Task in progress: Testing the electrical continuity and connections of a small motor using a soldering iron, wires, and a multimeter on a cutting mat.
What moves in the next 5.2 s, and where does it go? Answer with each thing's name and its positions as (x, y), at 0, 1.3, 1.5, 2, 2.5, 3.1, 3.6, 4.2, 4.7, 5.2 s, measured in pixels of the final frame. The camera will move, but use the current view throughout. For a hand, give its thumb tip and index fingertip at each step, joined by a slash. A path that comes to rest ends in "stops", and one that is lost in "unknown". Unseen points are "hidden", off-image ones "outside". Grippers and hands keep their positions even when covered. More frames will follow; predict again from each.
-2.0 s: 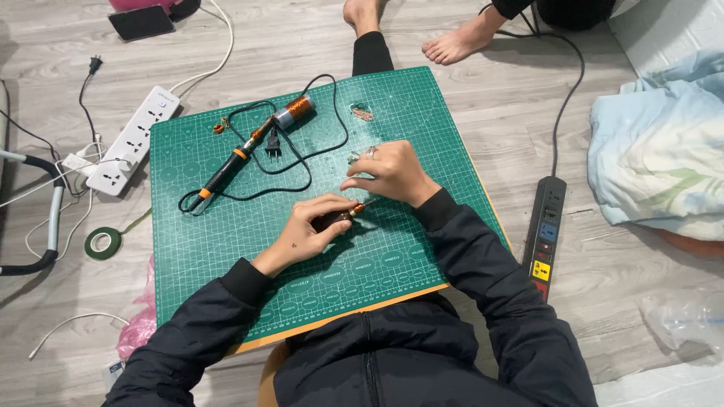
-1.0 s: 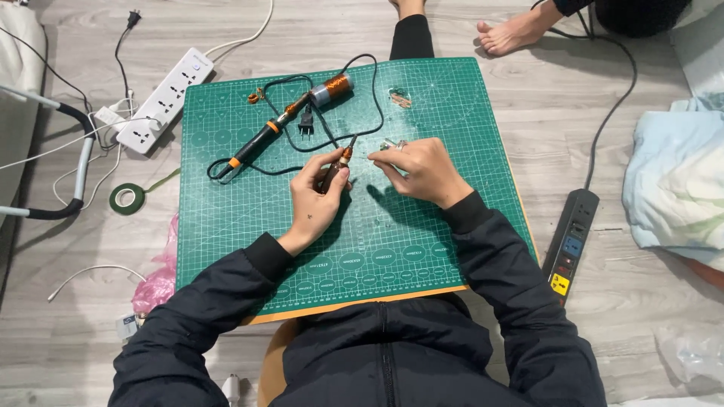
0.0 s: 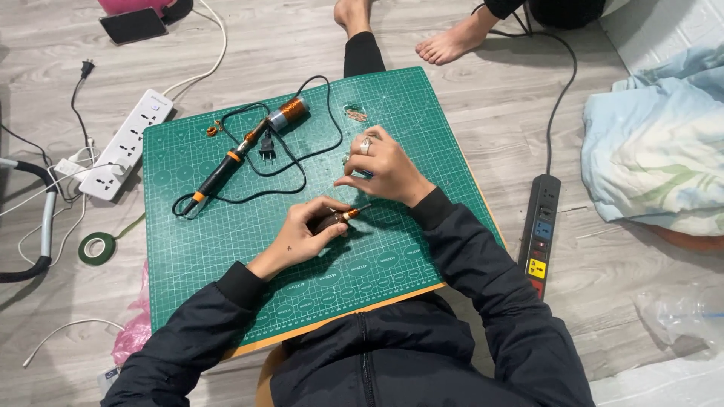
brown-handled screwdriver with copper coil: (333, 220) (301, 194) (313, 211) (333, 222) (325, 215) (301, 195) (324, 213) (326, 212) (315, 207) (297, 198)
left hand: (343, 225)/(347, 208) (303, 191)/(301, 176) (331, 212)/(330, 199) (345, 228)/(340, 208) (340, 217)/(335, 203) (306, 190)/(307, 180) (339, 218)/(335, 197) (337, 219)/(329, 191) (328, 204)/(328, 191) (311, 195)/(306, 179)
right hand: (332, 177)/(350, 173) (340, 180)/(326, 187) (339, 185)/(329, 182) (330, 192)/(353, 182) (329, 190)/(355, 184) (337, 179)/(340, 183) (333, 179)/(343, 178) (329, 181)/(346, 178) (329, 184)/(344, 182) (326, 195)/(325, 199)

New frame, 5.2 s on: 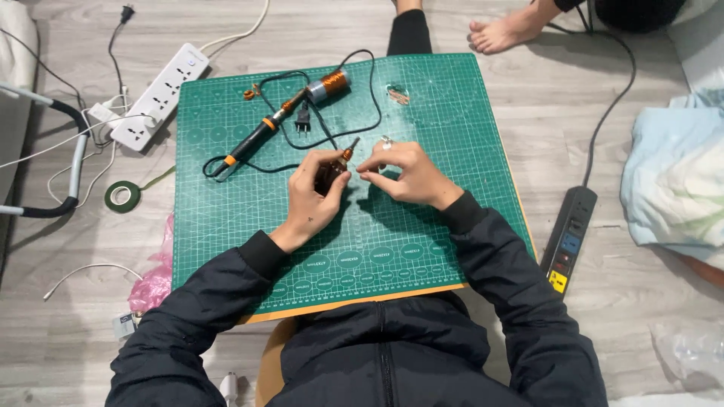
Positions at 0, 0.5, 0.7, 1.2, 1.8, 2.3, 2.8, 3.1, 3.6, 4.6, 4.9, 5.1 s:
brown-handled screwdriver with copper coil: (331, 172) (336, 177) (336, 178) (339, 187) (326, 186) (321, 188) (296, 173) (288, 169) (286, 169) (196, 139) (202, 139) (194, 141)
left hand: (347, 170)/(344, 154) (353, 185)/(344, 158) (351, 184)/(345, 163) (331, 163)/(342, 154) (323, 155)/(335, 168) (311, 150)/(326, 165) (269, 138)/(286, 148) (258, 139)/(273, 148) (276, 126)/(287, 141) (154, 117)/(176, 122) (159, 110)/(179, 117) (151, 127)/(170, 128)
right hand: (363, 173)/(362, 176) (360, 169)/(351, 156) (358, 167)/(348, 157) (360, 162)/(348, 153) (357, 170)/(352, 168) (350, 185)/(347, 185) (339, 217)/(336, 220) (358, 186)/(360, 194) (444, 106)/(436, 113) (432, 168)/(434, 188) (470, 94)/(459, 112) (433, 124)/(428, 138)

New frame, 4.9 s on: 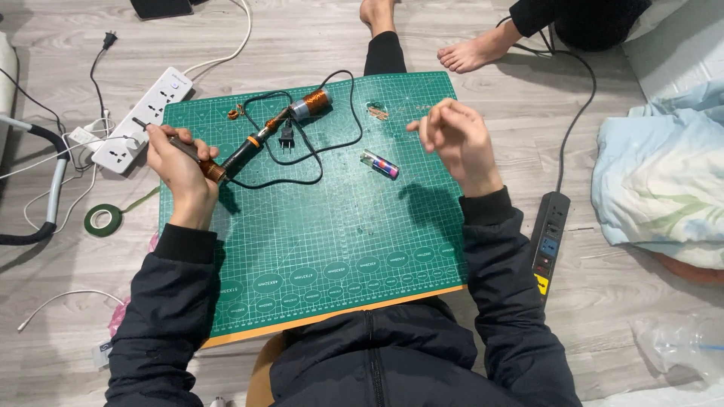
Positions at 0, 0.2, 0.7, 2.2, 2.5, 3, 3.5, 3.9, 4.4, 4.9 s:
brown-handled screwdriver with copper coil: (190, 153) (181, 155) (155, 151) (253, 166) (236, 160) (261, 178) (268, 183) (258, 178) (214, 158) (222, 169)
left hand: (147, 125)/(167, 131) (139, 142)/(158, 143) (96, 149)/(124, 140) (245, 130)/(257, 146) (216, 125)/(231, 140) (239, 145)/(252, 160) (236, 146)/(252, 158) (222, 150)/(239, 156) (178, 138)/(198, 145) (203, 123)/(216, 136)
right hand: (446, 107)/(437, 123) (414, 135)/(410, 149) (394, 228)/(401, 238) (482, 100)/(476, 105) (448, 106)/(445, 92) (304, 203)/(291, 192) (305, 200)/(298, 199) (322, 195)/(309, 200) (363, 173)/(344, 179) (421, 133)/(395, 134)

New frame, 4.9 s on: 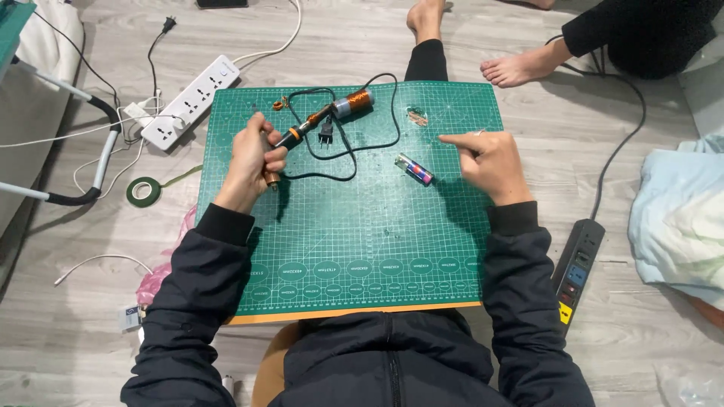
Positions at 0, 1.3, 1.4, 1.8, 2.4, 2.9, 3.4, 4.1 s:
brown-handled screwdriver with copper coil: (267, 158) (232, 150) (232, 149) (238, 147) (237, 143) (246, 138) (299, 163) (343, 188)
spool of copper wire: (352, 105) (357, 117) (358, 122) (366, 134) (361, 126) (358, 117) stops
left hand: (255, 113)/(265, 126) (234, 106)/(238, 123) (231, 106)/(236, 123) (233, 107)/(240, 123) (231, 100)/(239, 122) (242, 90)/(251, 118) (321, 124)/(319, 150) (355, 179)/(353, 189)
right hand: (467, 143)/(440, 142) (492, 112)/(496, 121) (492, 112)/(491, 116) (474, 109)/(475, 84) (528, 75)/(556, 19) (562, 138)/(555, 127) (512, 218)/(520, 209) (366, 187)/(362, 183)

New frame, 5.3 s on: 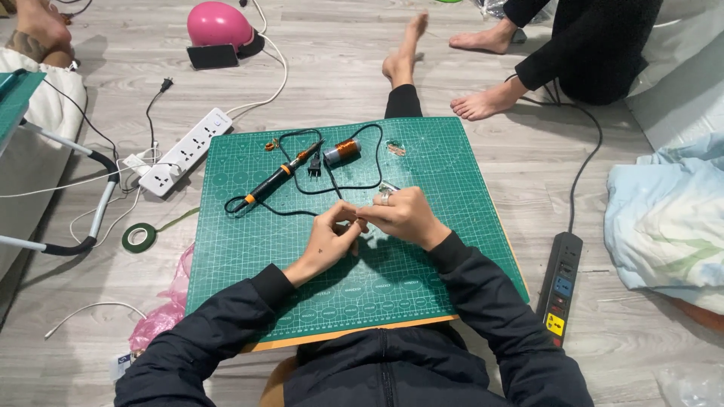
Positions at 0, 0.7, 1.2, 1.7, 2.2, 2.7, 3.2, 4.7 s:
left hand: (360, 221)/(364, 216) (356, 215)/(356, 209) (369, 236)/(358, 217) (351, 208)/(351, 204) (365, 225)/(364, 216) (367, 232)/(366, 212) (349, 208)/(350, 203) (361, 227)/(366, 216)

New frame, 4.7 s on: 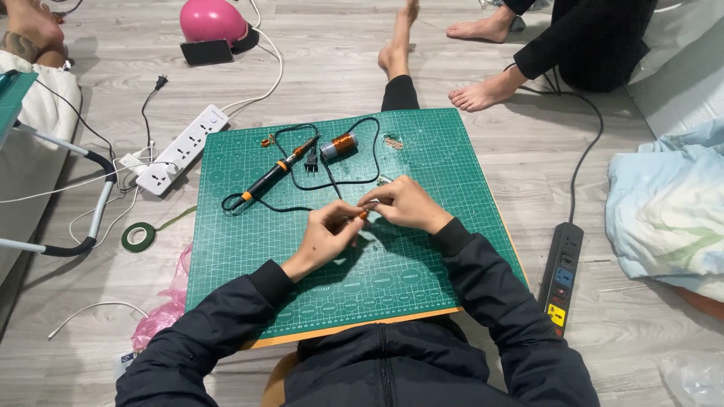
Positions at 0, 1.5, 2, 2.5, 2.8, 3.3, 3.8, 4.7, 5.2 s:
brown-handled screwdriver with copper coil: (347, 222) (351, 229) (345, 220) (332, 209) (315, 194) (343, 219) (335, 211) (358, 225) (338, 203)
left hand: (359, 220)/(364, 209) (366, 231)/(370, 218) (359, 219)/(361, 205) (343, 205)/(340, 193) (326, 188)/(320, 177) (358, 225)/(354, 193) (349, 207)/(351, 197) (368, 235)/(370, 203) (343, 197)/(343, 185)
right hand: (370, 207)/(363, 205) (369, 197)/(371, 196) (369, 194)/(364, 195) (366, 192)/(359, 192) (360, 200)/(348, 199) (362, 189)/(357, 184) (364, 192)/(364, 194) (368, 190)/(375, 194) (373, 193)/(365, 198)

